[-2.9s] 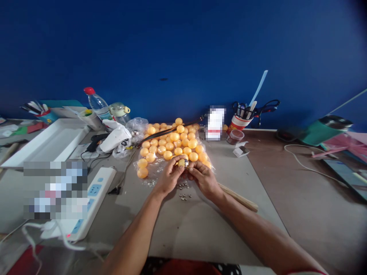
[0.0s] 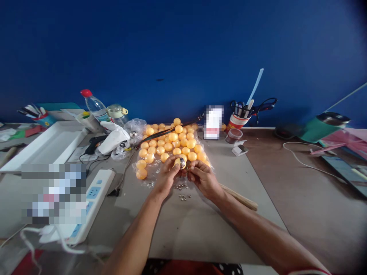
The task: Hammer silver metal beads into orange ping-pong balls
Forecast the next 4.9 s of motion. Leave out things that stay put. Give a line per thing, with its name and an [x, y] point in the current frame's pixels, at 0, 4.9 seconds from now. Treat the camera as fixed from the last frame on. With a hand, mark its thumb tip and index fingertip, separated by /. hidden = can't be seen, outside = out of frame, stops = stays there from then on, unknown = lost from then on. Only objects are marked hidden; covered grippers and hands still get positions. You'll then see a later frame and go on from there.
orange ping-pong ball with silver beads: [180, 163] [170, 159]
right hand: [189, 166]/[192, 168] [173, 171]/[173, 171]

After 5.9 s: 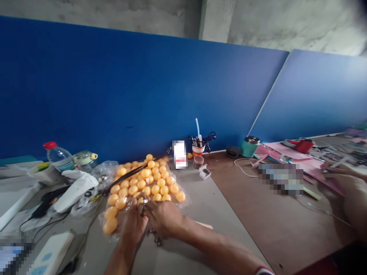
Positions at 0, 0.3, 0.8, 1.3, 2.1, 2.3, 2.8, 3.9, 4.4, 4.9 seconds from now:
left hand: [140, 197]/[141, 189] [140, 197]/[142, 191] [140, 197]/[142, 190] [140, 197]/[141, 190] [137, 197]/[139, 192] [138, 197]/[140, 192] [141, 200]/[137, 197] [139, 195]/[142, 198] stops
right hand: [145, 213]/[144, 214] [146, 213]/[145, 213] [144, 211]/[144, 210] [145, 211]/[143, 210] [145, 210]/[144, 211] [146, 210]/[146, 211] [146, 208]/[143, 205] [147, 216]/[145, 215] [146, 212]/[143, 211] [147, 212]/[145, 209]

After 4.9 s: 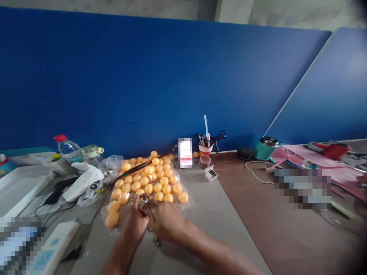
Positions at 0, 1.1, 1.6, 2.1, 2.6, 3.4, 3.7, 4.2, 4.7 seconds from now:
hammer with wooden handle: hidden [153, 197] [152, 199] [153, 198] [152, 199] [153, 200] [153, 199] [154, 198] [149, 205]
left hand: [142, 193]/[144, 196] [137, 193]/[144, 199] [131, 194]/[143, 204] [131, 196]/[143, 203] [131, 197]/[145, 202] [131, 196]/[144, 203] [130, 197]/[143, 203] stops
right hand: [146, 212]/[145, 208] [152, 199]/[155, 211] [150, 202]/[153, 212] [150, 202]/[150, 209] [150, 203]/[151, 211] [152, 202]/[154, 211] [150, 203]/[151, 211] [150, 203]/[149, 204] [147, 207]/[145, 212]

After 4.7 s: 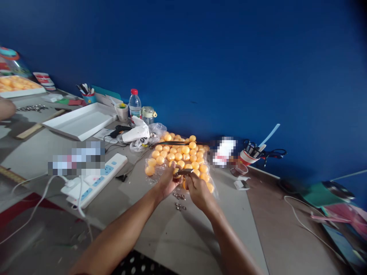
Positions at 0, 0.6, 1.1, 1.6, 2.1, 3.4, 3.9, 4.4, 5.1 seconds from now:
hammer with wooden handle: [187, 174] [191, 172] [187, 174] [184, 175] [194, 170] [193, 171] [189, 173] [188, 173] [195, 170]
right hand: [187, 175]/[181, 177] [189, 173]/[182, 173] [187, 175]/[183, 183] [185, 175]/[183, 179] [192, 172]/[185, 172] [191, 173]/[185, 174] [189, 173]/[185, 179] [188, 174]/[183, 179] [197, 172]/[195, 174]

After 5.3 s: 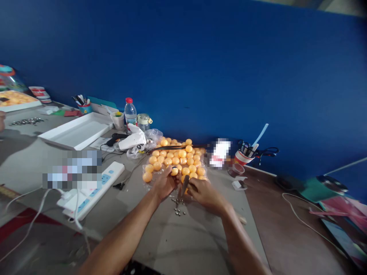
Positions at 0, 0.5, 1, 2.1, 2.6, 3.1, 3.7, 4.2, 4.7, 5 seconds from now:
orange ping-pong ball with silver beads: [174, 171] [172, 170] [173, 170] [172, 171] [172, 171] [175, 170] [180, 173] stops
left hand: [173, 164]/[176, 170] [171, 163]/[175, 166] [171, 164]/[174, 164] [171, 165]/[174, 166] [170, 163]/[174, 167] [179, 175]/[177, 163] [186, 179]/[182, 170] [186, 182]/[183, 171] [186, 183]/[180, 172] [183, 176]/[177, 170]
right hand: [189, 187]/[187, 190] [187, 193]/[186, 196] [186, 187]/[186, 190] [183, 185]/[184, 184] [180, 201]/[180, 203] [184, 206]/[180, 205] [184, 196]/[182, 202] [189, 193]/[185, 194] stops

